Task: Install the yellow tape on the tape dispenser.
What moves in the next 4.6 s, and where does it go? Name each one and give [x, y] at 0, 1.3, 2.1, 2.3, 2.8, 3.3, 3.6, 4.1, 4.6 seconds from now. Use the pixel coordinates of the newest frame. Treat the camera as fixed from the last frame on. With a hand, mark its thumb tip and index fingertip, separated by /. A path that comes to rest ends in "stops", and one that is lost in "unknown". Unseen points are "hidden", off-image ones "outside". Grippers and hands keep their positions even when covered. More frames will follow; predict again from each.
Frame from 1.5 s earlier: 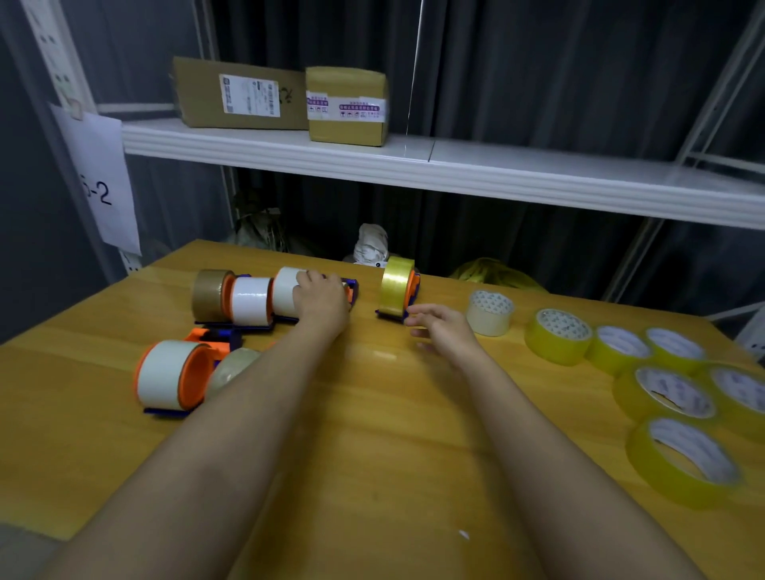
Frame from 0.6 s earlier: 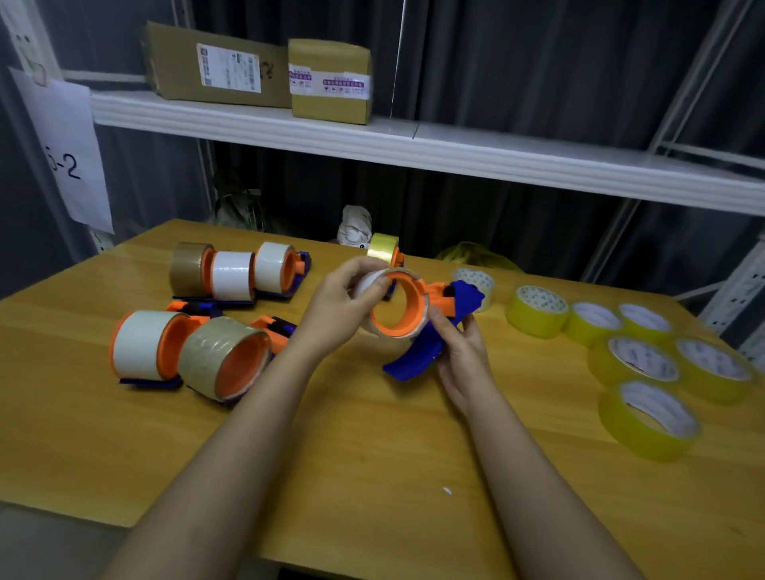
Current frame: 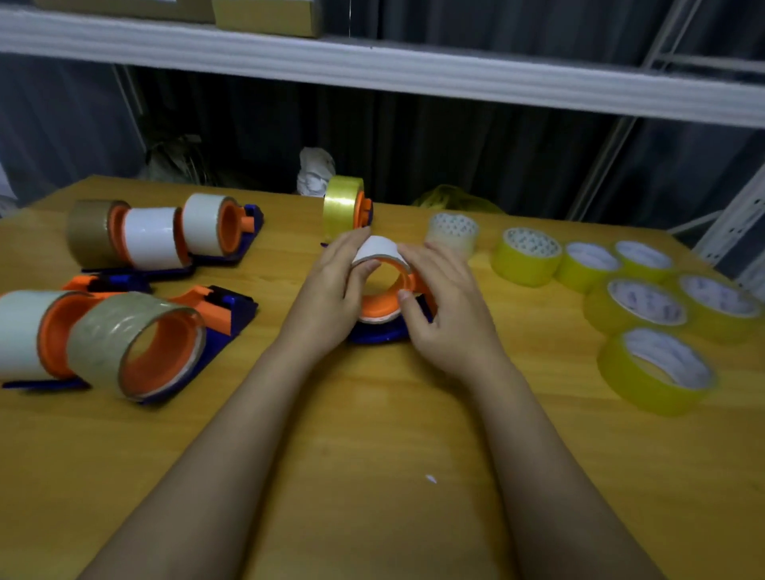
orange and blue tape dispenser: [392, 309] [390, 318] [390, 325] [395, 323] [394, 320] [392, 322] [389, 320] [381, 316] [396, 318]
white tape roll: [380, 277] [377, 292] [372, 292] [374, 290] [375, 279] [375, 285] [373, 287] [370, 289] [395, 289]
left hand: [369, 259]/[368, 227] [346, 277]/[355, 243] [352, 265]/[351, 244] [356, 265]/[353, 237] [341, 268]/[344, 232] [345, 270]/[344, 238] [346, 263]/[341, 232] [354, 260]/[344, 256] [368, 278]/[359, 249]
right hand: [401, 287]/[401, 244] [385, 315]/[407, 255] [384, 310]/[401, 260] [394, 303]/[406, 259] [382, 303]/[403, 248] [382, 303]/[404, 256] [383, 302]/[400, 260] [392, 293]/[396, 261] [419, 287]/[421, 259]

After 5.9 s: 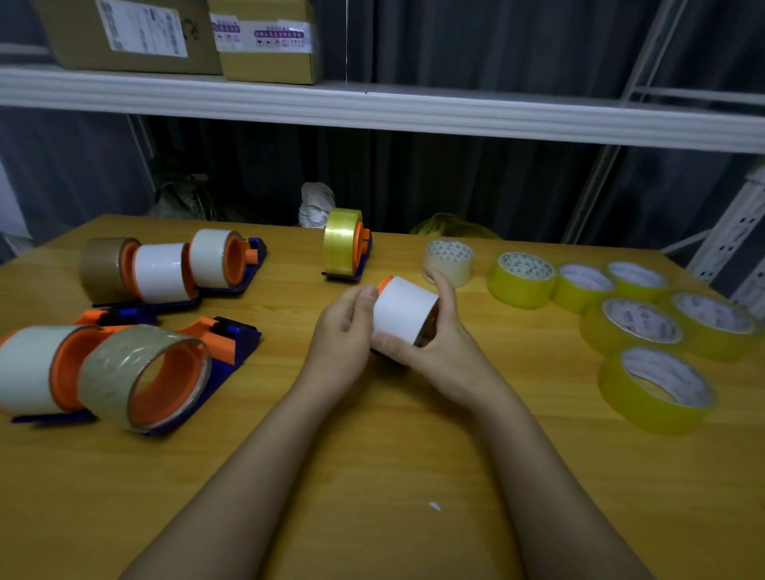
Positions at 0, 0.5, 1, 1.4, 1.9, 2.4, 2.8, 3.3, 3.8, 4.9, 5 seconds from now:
orange and blue tape dispenser: [385, 287] [410, 261] [409, 248] [404, 252] [410, 253] [381, 274] [392, 252] [363, 280] [372, 287] [396, 257] [387, 258]
white tape roll: [404, 311] [417, 303] [406, 308] [403, 305] [420, 318] [401, 314] [412, 315] [453, 298] [478, 312] stops
yellow tape roll: [521, 279] [521, 279] [521, 279] [521, 279] [521, 279] [521, 279] [521, 279] [521, 279] [521, 279] [496, 209] [456, 239]
left hand: [371, 284]/[394, 300] [392, 292]/[409, 299] [371, 279]/[405, 289] [357, 264]/[393, 283] [399, 296]/[398, 326] [351, 265]/[383, 299] [380, 282]/[386, 309] [306, 245]/[332, 282] [335, 263]/[352, 302] [353, 214]/[385, 256] [345, 215]/[380, 257]
right hand: [370, 335]/[423, 260] [425, 270]/[417, 273] [396, 292]/[413, 268] [384, 310]/[421, 257] [434, 271]/[404, 280] [393, 297]/[409, 264] [422, 274]/[394, 283] [448, 272]/[475, 252] [483, 285]/[509, 270] [494, 209]/[498, 210] [455, 239]/[457, 242]

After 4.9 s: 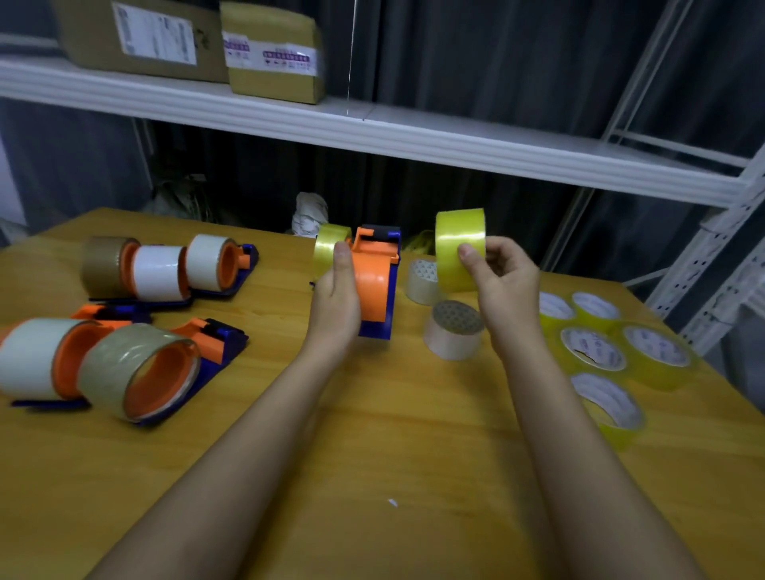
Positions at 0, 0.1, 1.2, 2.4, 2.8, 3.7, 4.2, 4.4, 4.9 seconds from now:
orange and blue tape dispenser: [374, 280] [366, 280] [341, 308] [333, 306] [333, 285] [342, 301] [352, 289] [362, 289] [366, 285]
yellow tape roll: [460, 249] [425, 271] [374, 338] [372, 336] [374, 340] [380, 340] stops
left hand: [339, 240]/[365, 279] [332, 240]/[361, 279] [315, 289]/[348, 327] [309, 294]/[338, 324] [331, 304]/[346, 340] [320, 292]/[353, 323] [347, 308]/[364, 331] [341, 306]/[370, 319] [352, 307]/[360, 314]
right hand: [463, 244]/[467, 245] [428, 267]/[429, 270] [382, 314]/[383, 289] [368, 325]/[383, 291] [389, 309]/[362, 301] [391, 311]/[379, 294] [395, 306]/[379, 297] [384, 313]/[387, 291] [393, 306]/[391, 291]

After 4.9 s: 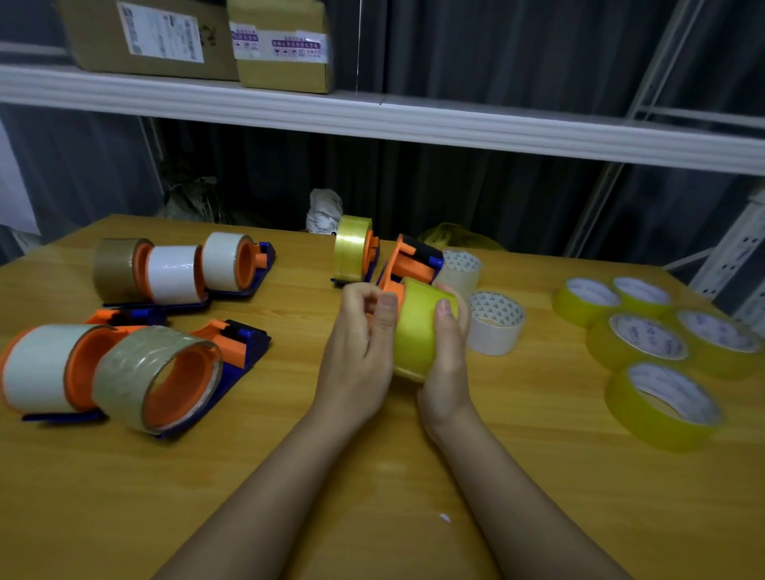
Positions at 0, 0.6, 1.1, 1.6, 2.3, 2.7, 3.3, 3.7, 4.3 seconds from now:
orange and blue tape dispenser: [404, 273] [379, 284] [398, 300] [403, 301] [401, 372] [387, 352] [390, 345] [398, 342] [383, 354]
yellow tape roll: [423, 329] [382, 324] [404, 340] [407, 338] [399, 332] [374, 319] [378, 316] [381, 304] [380, 294]
left hand: [394, 295]/[398, 305] [351, 279]/[365, 276] [355, 284]/[387, 273] [348, 293]/[388, 288] [333, 267]/[377, 289] [321, 274]/[356, 290] [343, 276]/[370, 288] [342, 272]/[373, 278] [357, 268]/[386, 262]
right hand: [436, 293]/[427, 279] [437, 303]/[421, 270] [454, 302]/[418, 284] [463, 304]/[424, 295] [464, 290]/[437, 264] [390, 334]/[398, 288] [355, 363]/[419, 270] [363, 350]/[413, 274] [374, 346]/[423, 247]

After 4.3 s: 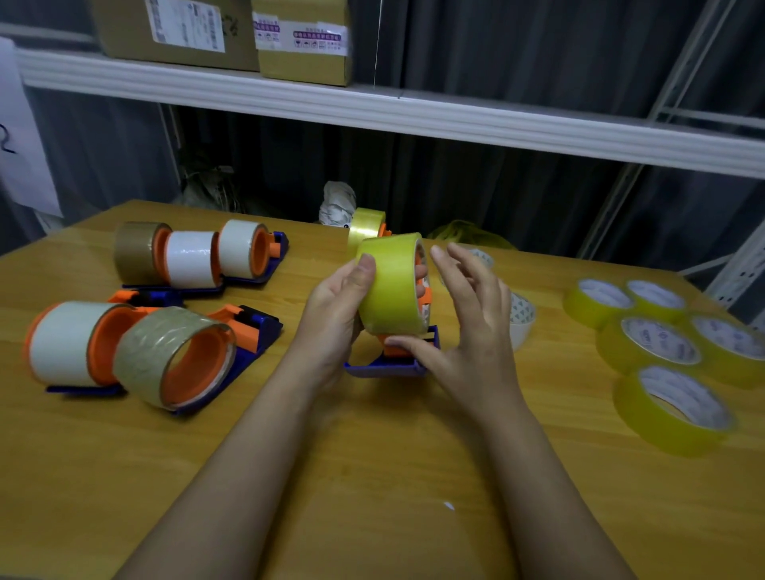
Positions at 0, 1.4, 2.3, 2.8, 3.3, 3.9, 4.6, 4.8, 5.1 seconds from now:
orange and blue tape dispenser: [394, 344] [397, 363] [410, 333] [399, 321] [403, 262] [384, 383] stops
yellow tape roll: [393, 285] [418, 301] [410, 296] [410, 289] [419, 289] [395, 318] [398, 327] stops
left hand: [372, 259]/[400, 254] [375, 255]/[436, 269] [420, 312]/[386, 267] [402, 330]/[389, 250] [397, 330]/[387, 260] [374, 262]/[398, 276] [379, 277]/[404, 281] [368, 273]/[394, 279] [372, 273]/[395, 283]
right hand: [386, 336]/[438, 240] [387, 340]/[443, 249] [383, 339]/[457, 245] [395, 320]/[413, 275] [388, 328]/[442, 259] [385, 357]/[419, 262] [407, 321]/[420, 266] [379, 344]/[403, 272] [387, 332]/[405, 277]

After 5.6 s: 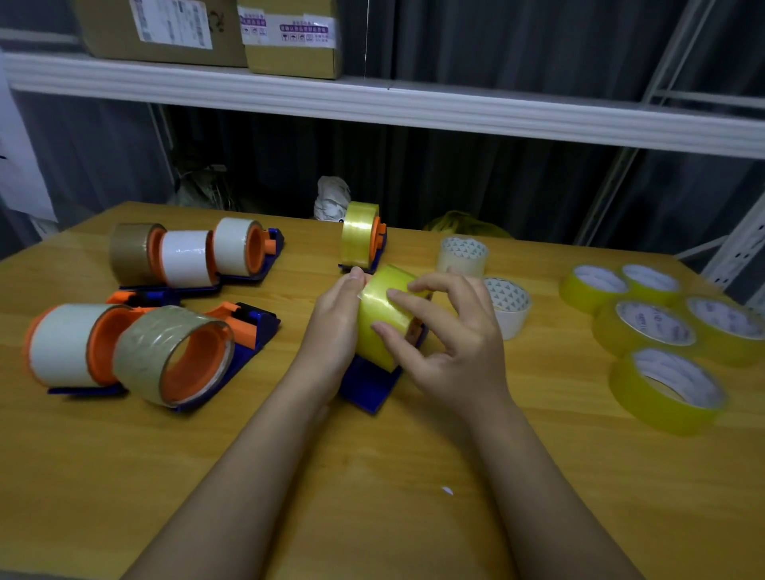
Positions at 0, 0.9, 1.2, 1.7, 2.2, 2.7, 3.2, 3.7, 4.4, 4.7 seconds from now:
orange and blue tape dispenser: [375, 377] [366, 380] [361, 378] [384, 356] [373, 353] [372, 354] [385, 350] [388, 348] [374, 347] [379, 345]
yellow tape roll: [388, 316] [398, 325] [400, 325] [372, 327] [354, 331] [353, 340] [363, 336] [365, 334] [353, 333] [354, 330]
left hand: [364, 269]/[383, 282] [376, 264]/[402, 312] [384, 263]/[396, 309] [340, 260]/[365, 289] [308, 262]/[343, 290] [302, 266]/[339, 292] [309, 263]/[343, 282] [309, 263]/[345, 277] [318, 270]/[314, 314] [324, 267]/[331, 299]
right hand: [380, 316]/[392, 288] [435, 279]/[422, 293] [445, 276]/[436, 288] [409, 267]/[372, 277] [349, 259]/[353, 282] [318, 294]/[338, 288] [325, 299]/[328, 288] [319, 291]/[345, 292] [431, 232]/[435, 248] [446, 267]/[449, 282]

